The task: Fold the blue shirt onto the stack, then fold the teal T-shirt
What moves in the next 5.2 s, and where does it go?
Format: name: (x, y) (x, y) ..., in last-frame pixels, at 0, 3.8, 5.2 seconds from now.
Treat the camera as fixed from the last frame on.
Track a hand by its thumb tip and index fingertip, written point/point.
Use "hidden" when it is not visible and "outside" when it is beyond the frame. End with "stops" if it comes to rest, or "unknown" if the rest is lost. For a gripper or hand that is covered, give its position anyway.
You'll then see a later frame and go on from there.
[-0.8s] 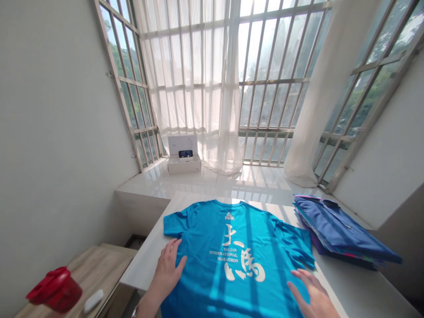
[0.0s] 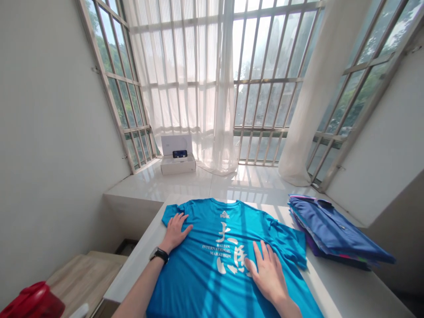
left hand: (189, 225)/(186, 216) (166, 274)/(172, 260) (184, 231)/(181, 220)
right hand: (249, 259)/(254, 245) (275, 302)/(267, 291) (280, 252)/(286, 242)

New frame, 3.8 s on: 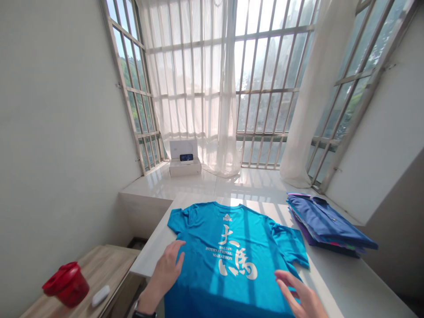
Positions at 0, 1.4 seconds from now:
left hand: (181, 252)/(184, 244) (193, 223)/(189, 214)
right hand: (270, 273)/(265, 268) (279, 243)/(285, 235)

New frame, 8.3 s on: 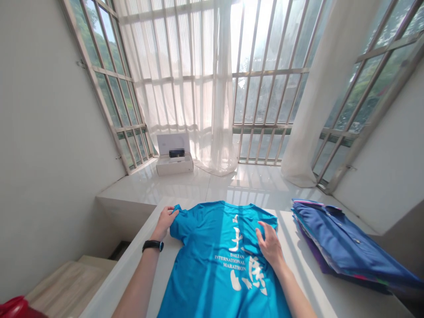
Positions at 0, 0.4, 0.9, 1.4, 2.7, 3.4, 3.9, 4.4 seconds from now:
teal marathon T-shirt: (227, 258) (229, 258) (230, 261) (227, 262) (235, 255) (234, 261) (239, 265) (239, 256)
left hand: (180, 207)/(176, 209) (207, 204)/(206, 197) (186, 253)/(186, 240) (178, 262)/(178, 264) (207, 216)/(206, 211) (226, 246)/(222, 239) (230, 228)/(228, 226) (214, 209)/(210, 210)
right hand: (257, 229)/(257, 223) (257, 230)/(255, 225) (252, 225)/(248, 223) (215, 216)/(218, 213) (229, 212)/(230, 211) (243, 232)/(243, 234) (237, 253)/(233, 243) (238, 251)/(233, 252)

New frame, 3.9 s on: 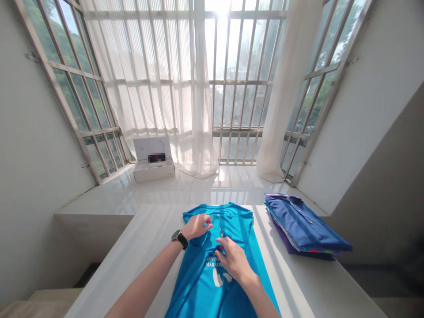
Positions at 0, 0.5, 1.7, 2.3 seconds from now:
teal marathon T-shirt: (221, 261) (221, 253) (218, 250) (218, 250)
left hand: (211, 227)/(210, 226) (196, 211)/(193, 213) (214, 228)/(213, 217) (213, 221)/(209, 209)
right hand: (218, 249)/(215, 241) (220, 248)/(215, 250) (226, 228)/(227, 219) (221, 221)/(226, 211)

